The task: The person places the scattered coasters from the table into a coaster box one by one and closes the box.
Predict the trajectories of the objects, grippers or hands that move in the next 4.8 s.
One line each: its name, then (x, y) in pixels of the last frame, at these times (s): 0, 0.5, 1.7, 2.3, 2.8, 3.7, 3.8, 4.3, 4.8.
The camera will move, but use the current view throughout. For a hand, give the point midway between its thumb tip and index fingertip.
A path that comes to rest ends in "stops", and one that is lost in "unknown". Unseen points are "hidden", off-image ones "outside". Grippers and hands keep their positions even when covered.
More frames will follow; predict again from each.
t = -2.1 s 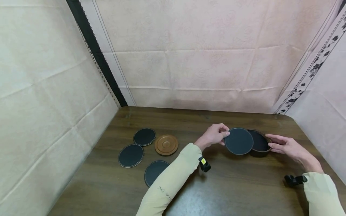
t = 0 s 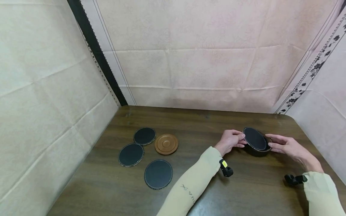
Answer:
left hand: (245, 135) (245, 137) (234, 135) (213, 144) (197, 155) (165, 163) (164, 164) (161, 165) (162, 160)

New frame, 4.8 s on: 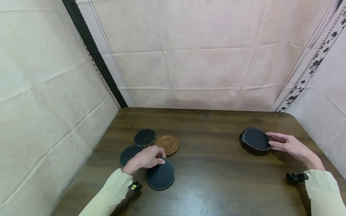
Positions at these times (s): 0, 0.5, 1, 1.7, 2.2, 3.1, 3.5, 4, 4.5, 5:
round black coaster: (161, 174) (173, 165) (187, 155) (206, 143) (220, 135) (243, 129) (249, 132) (253, 136) (257, 138) (256, 139)
left hand: (163, 161) (168, 154) (180, 146) (197, 135) (209, 129) (231, 125) (237, 128) (242, 132) (245, 134) (244, 138)

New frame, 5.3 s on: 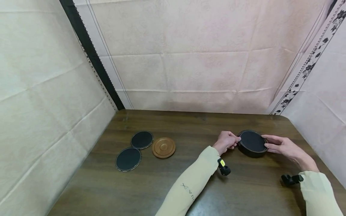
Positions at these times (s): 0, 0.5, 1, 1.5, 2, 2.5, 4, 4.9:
round black coaster: (128, 159) (128, 159) (128, 159) (128, 159) (128, 159) (128, 159) (129, 158) (138, 146)
left hand: (238, 140) (225, 133) (213, 133) (194, 135) (168, 138) (141, 144) (128, 151) (133, 138)

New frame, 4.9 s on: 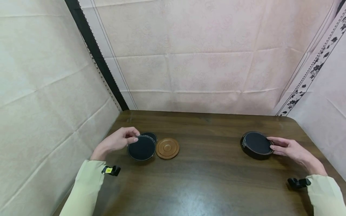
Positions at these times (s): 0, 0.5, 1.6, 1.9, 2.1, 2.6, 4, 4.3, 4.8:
round black coaster: (142, 148) (165, 137) (200, 131) (208, 130) (214, 131) (231, 133) (254, 140) (256, 141) (258, 142)
left hand: (137, 139) (157, 131) (191, 125) (199, 124) (205, 126) (221, 128) (243, 138) (245, 140) (246, 141)

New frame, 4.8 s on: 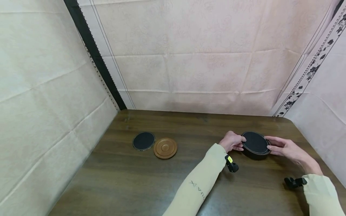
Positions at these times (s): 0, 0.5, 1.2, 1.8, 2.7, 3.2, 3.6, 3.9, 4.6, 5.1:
left hand: (244, 142) (245, 145) (233, 142) (218, 137) (185, 131) (166, 131) (153, 134) (146, 136) (144, 137) (140, 133)

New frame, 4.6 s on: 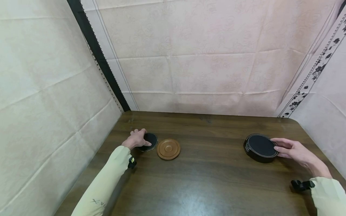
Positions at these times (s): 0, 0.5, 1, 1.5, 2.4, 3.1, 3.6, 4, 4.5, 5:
round black coaster: (148, 142) (146, 141) (147, 140) (151, 135) (178, 135) (194, 134) (213, 133) (227, 137) (244, 137) (255, 139)
left hand: (147, 138) (143, 134) (144, 130) (149, 127) (173, 126) (186, 124) (204, 125) (216, 129) (232, 132) (242, 134)

